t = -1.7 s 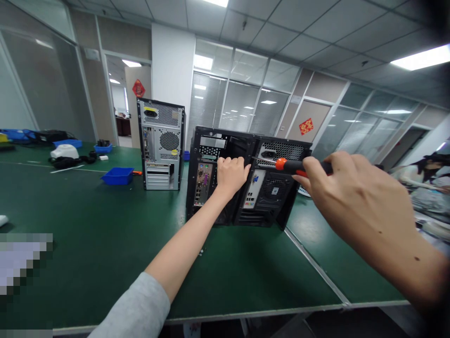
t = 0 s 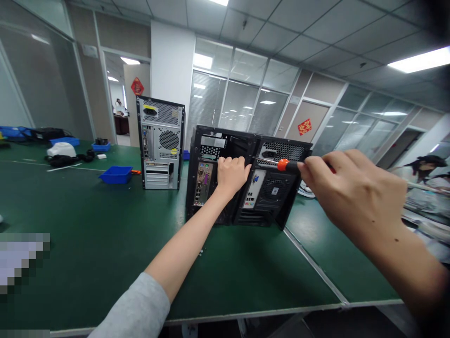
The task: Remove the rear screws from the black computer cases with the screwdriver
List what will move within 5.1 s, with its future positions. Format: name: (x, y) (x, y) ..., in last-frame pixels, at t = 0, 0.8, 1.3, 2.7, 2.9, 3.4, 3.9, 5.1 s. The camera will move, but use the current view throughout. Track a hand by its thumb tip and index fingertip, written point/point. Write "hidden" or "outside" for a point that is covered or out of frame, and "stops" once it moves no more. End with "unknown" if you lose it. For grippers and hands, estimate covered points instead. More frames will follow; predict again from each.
orange and black screwdriver: (289, 166) (289, 168) (290, 166) (289, 167) (290, 167) (290, 169) (289, 170) (284, 174)
right hand: (300, 164)/(318, 178) (289, 170)/(307, 171) (327, 178)/(308, 176) (297, 180)/(310, 165) (297, 181)/(316, 167) (301, 180)/(322, 181) (299, 179)/(325, 187) (311, 186)/(296, 189)

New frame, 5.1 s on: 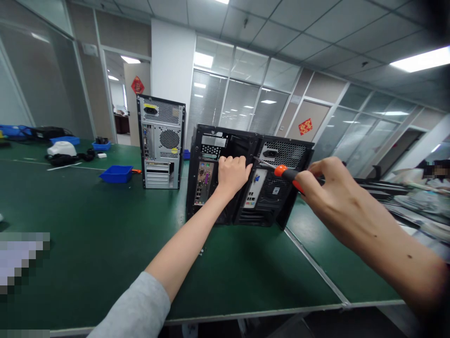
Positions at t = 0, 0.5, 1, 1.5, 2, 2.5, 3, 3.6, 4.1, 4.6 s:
orange and black screwdriver: (286, 174) (291, 166) (292, 166) (290, 166) stops
right hand: (313, 185)/(298, 188) (318, 173)/(310, 168) (300, 178)/(312, 164) (295, 177)/(309, 161) (294, 177)/(312, 170) (294, 178)/(317, 180) (294, 176)/(317, 180) (297, 174)/(318, 185) (297, 171)/(317, 185) (327, 178)/(308, 180)

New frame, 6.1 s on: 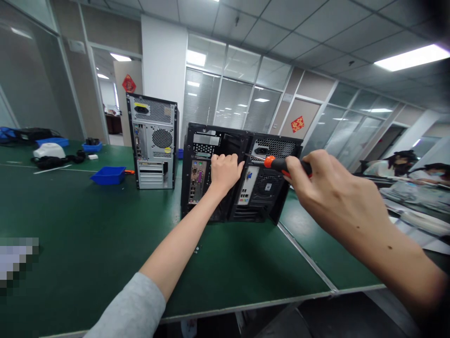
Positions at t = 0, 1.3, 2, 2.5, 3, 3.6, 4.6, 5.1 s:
orange and black screwdriver: (276, 163) (276, 163) (276, 163) (276, 163) (276, 163) (276, 163) (295, 166) (314, 206)

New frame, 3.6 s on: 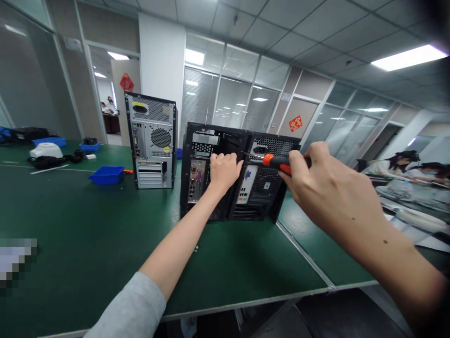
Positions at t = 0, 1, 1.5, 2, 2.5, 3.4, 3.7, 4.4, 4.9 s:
orange and black screwdriver: (275, 161) (293, 164) (311, 204) (263, 244) (241, 257) (247, 249) (242, 255) (239, 259) (240, 258)
left hand: (242, 162)/(234, 163) (242, 163)/(233, 162) (237, 169)/(234, 158) (213, 212)/(211, 213) (191, 240)/(197, 238) (197, 234)/(197, 235) (204, 227)/(199, 222) (204, 228)/(197, 224) (203, 232)/(198, 225)
right hand: (288, 172)/(296, 171) (302, 178)/(312, 165) (324, 223)/(333, 207) (273, 259)/(276, 247) (251, 275)/(253, 263) (255, 265)/(258, 255) (252, 270)/(255, 259) (251, 273)/(253, 261) (251, 273)/(252, 262)

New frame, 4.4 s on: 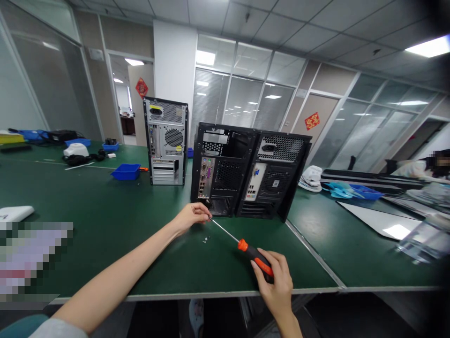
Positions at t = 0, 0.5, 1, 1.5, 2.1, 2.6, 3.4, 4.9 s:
orange and black screwdriver: (245, 248) (246, 248) (245, 245) (261, 241) (266, 241) (263, 239) (255, 240) (246, 239)
small screw: (210, 219) (211, 219) (213, 219) (236, 211) (243, 208) (242, 205) (235, 213) hidden
left hand: (213, 218)/(207, 215) (212, 222)/(207, 216) (214, 221)/(211, 214) (221, 221)/(220, 215) (234, 217)/(230, 210) (233, 214)/(229, 213) stops
right hand: (256, 262)/(258, 251) (256, 261)/(258, 251) (253, 257)/(254, 246) (267, 254)/(269, 248) (269, 255)/(273, 249) (267, 253)/(269, 249) (259, 251)/(263, 252) (253, 250)/(250, 247)

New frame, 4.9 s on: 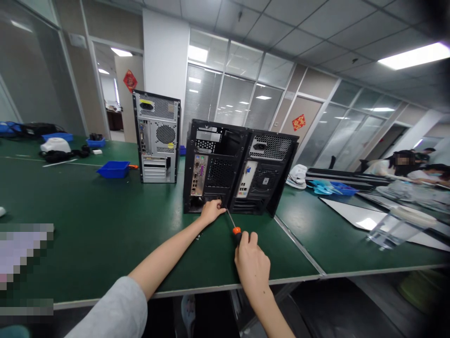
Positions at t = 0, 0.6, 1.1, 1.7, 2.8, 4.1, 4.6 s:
right hand: (244, 244)/(242, 241) (238, 241)/(239, 244) (238, 237)/(237, 244) (234, 233)/(238, 243) (236, 235)/(231, 236) (227, 233)/(229, 239) (229, 233)/(229, 238)

